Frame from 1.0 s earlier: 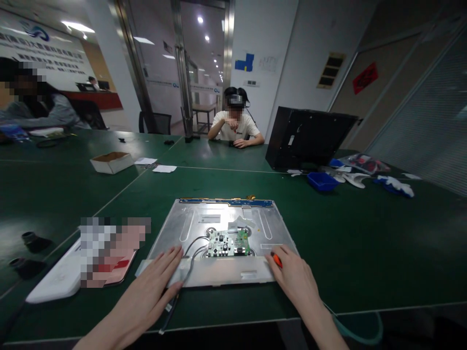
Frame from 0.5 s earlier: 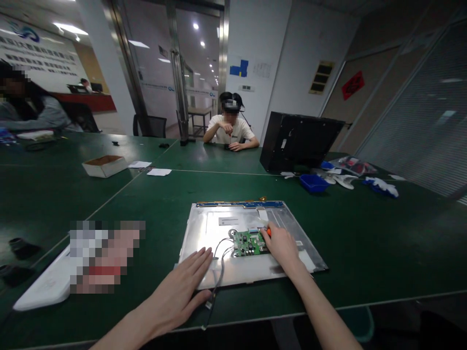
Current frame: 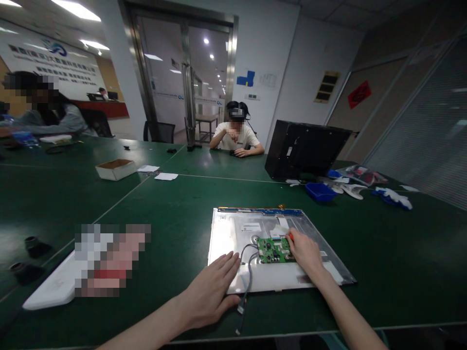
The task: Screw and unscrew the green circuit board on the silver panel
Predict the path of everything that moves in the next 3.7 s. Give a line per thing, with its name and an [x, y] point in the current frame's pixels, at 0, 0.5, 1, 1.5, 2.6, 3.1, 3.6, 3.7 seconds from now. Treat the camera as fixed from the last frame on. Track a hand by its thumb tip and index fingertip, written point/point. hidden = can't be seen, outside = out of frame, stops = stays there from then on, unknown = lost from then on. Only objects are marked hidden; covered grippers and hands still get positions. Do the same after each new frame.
silver display panel: [271, 245] [290, 239] [296, 236] [312, 234] [329, 231] [339, 229] [344, 230] [344, 230]
green circuit board: [275, 250] [297, 245] [303, 243] [320, 241] hidden [344, 231] stops
orange-handled screwdriver: [291, 236] [325, 240] [331, 251] [340, 231] [324, 228] [359, 245] [362, 246] [359, 242]
left hand: [242, 300]/[244, 262] [274, 290]/[269, 255] [284, 286]/[276, 252] [303, 280]/[297, 256] [308, 263]/[289, 238] [321, 266]/[301, 237] [319, 260]/[305, 235] [321, 260]/[307, 235]
right hand: [288, 236]/[290, 239] [314, 240]/[315, 242] [327, 253]/[323, 251] [339, 233]/[336, 235] [321, 228]/[320, 228] [347, 244]/[346, 243] [352, 243]/[351, 239] [351, 239]/[348, 238]

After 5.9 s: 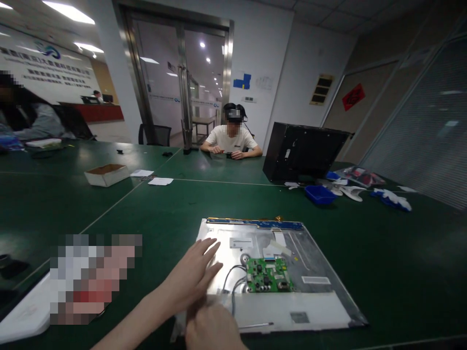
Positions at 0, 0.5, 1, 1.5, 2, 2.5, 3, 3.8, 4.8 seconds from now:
silver display panel: [263, 269] [238, 274] [224, 265] [221, 263] stops
orange-handled screwdriver: [242, 328] [259, 292] [273, 263] [262, 254] [259, 253] [264, 247] [260, 245] [215, 240] [244, 243]
left hand: [219, 263]/[223, 245] [202, 269]/[207, 245] [188, 257]/[194, 240] [186, 247]/[191, 250] [187, 259]/[194, 253] [205, 248]/[208, 251] [204, 247]/[205, 251] [202, 248]/[205, 251] [204, 244]/[203, 248]

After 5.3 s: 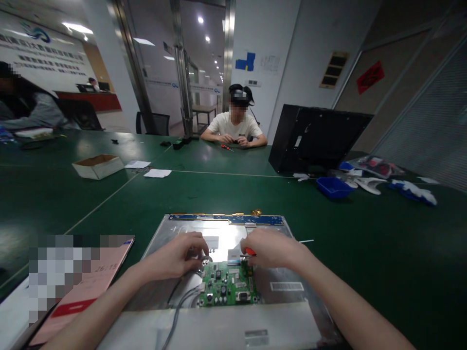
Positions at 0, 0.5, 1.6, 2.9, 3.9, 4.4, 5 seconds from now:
green circuit board: [228, 283] [226, 284] [229, 282] hidden [240, 277] stops
orange-handled screwdriver: [250, 252] [251, 286] [263, 290] [285, 289] [264, 237] [275, 237] [270, 240]
right hand: [251, 266]/[249, 260] [245, 305]/[237, 271] [247, 298]/[247, 285] [270, 295]/[265, 263] [262, 216]/[254, 231] [274, 213]/[264, 227] [268, 218]/[260, 232]

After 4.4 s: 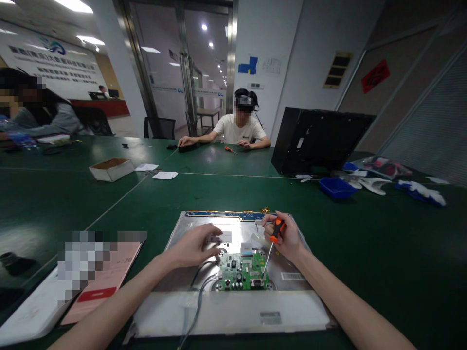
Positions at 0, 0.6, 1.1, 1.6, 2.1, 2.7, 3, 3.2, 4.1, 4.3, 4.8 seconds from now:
orange-handled screwdriver: [276, 234] [271, 236] [254, 220] [238, 221] [237, 222] [232, 224] [232, 224] [231, 224] [228, 226] [227, 225] [224, 227]
left hand: [220, 252]/[223, 236] [219, 243]/[220, 247] [223, 251]/[223, 255] stops
right hand: [275, 212]/[265, 225] [270, 216]/[262, 229] [258, 198]/[254, 212] [226, 217]/[233, 223] [224, 226]/[234, 224] [224, 231]/[228, 218] [222, 231]/[227, 218] [221, 231]/[226, 219] [224, 235]/[224, 224] [224, 232]/[221, 222] [223, 234]/[216, 223]

